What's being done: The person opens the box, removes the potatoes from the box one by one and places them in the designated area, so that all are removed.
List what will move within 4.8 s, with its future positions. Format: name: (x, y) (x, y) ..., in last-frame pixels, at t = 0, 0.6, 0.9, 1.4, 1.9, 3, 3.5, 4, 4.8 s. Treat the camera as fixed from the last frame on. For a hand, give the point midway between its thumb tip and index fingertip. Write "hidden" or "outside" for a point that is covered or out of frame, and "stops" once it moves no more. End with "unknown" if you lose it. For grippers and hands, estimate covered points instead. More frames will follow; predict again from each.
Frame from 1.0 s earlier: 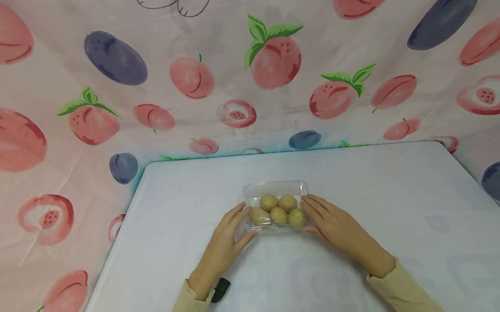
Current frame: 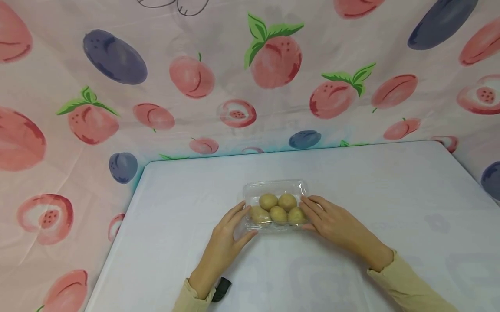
left hand: (255, 219) (255, 218) (254, 218) (254, 218) (255, 218) (258, 217) (256, 215) (255, 213) (253, 202)
right hand: (302, 213) (302, 212) (301, 212) (301, 212) (302, 211) (298, 213) (299, 211) (300, 209) (310, 199)

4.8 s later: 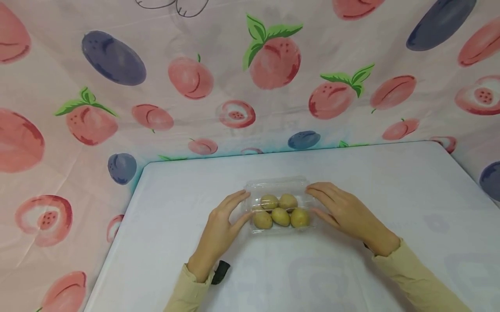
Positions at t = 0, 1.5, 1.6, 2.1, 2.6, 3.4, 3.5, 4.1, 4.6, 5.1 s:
left hand: (253, 203) (248, 184) (248, 183) (246, 183) (245, 187) (245, 196) (245, 198) (247, 203) (250, 206) (250, 206)
right hand: (309, 200) (309, 174) (309, 172) (311, 166) (307, 171) (303, 186) (302, 188) (298, 195) (295, 197) (289, 198)

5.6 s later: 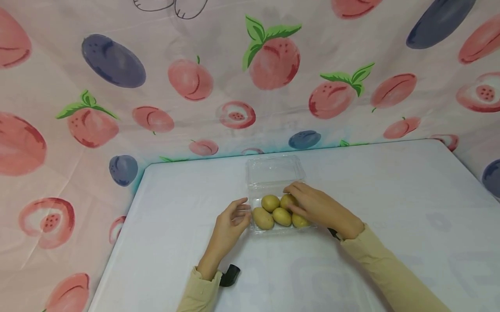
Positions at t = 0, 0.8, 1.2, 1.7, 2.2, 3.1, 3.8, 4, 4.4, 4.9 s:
small yellow potato: (288, 202) (288, 202) (287, 202) (287, 202) (291, 199) (301, 192) (308, 187) (310, 186) (314, 185) (319, 183)
right hand: (287, 201) (284, 203) (283, 202) (283, 203) (288, 200) (296, 194) (305, 188) (307, 187) (310, 186) (315, 185)

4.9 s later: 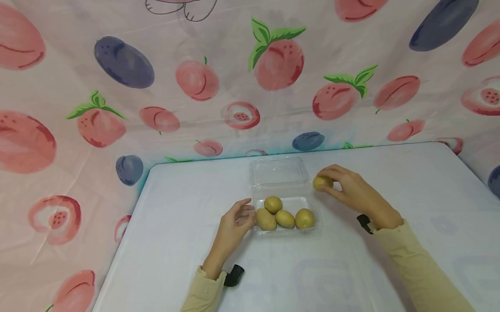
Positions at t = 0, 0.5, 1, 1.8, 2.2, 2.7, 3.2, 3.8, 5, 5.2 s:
small yellow potato: (323, 183) (327, 181) (332, 181) (334, 181) stops
right hand: (319, 185) (323, 183) (328, 181) (331, 180) (330, 179) (331, 178) (332, 179) (328, 180) (313, 196) (312, 198)

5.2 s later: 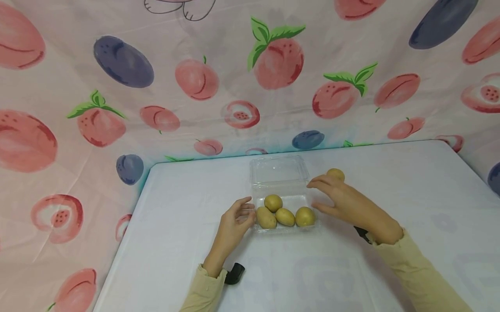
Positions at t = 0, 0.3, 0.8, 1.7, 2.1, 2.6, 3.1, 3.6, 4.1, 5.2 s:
small yellow potato: (305, 217) (305, 217) (305, 217) (304, 215) (303, 215) (302, 214) (302, 214) (302, 213) (302, 212) (306, 206)
right hand: (312, 197) (309, 202) (303, 209) (301, 214) (300, 216) (299, 217) (299, 217) (298, 216) (299, 215) (302, 208)

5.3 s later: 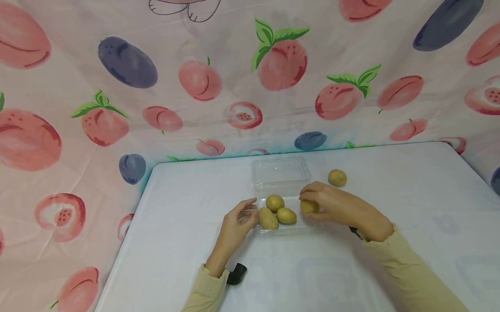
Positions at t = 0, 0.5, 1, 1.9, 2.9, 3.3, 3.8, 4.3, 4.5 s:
small yellow potato: (309, 206) (320, 200) (329, 196) (343, 195) (350, 193) (352, 191) stops
right hand: (306, 209) (315, 202) (324, 199) (338, 197) (345, 194) (346, 192) (346, 190) stops

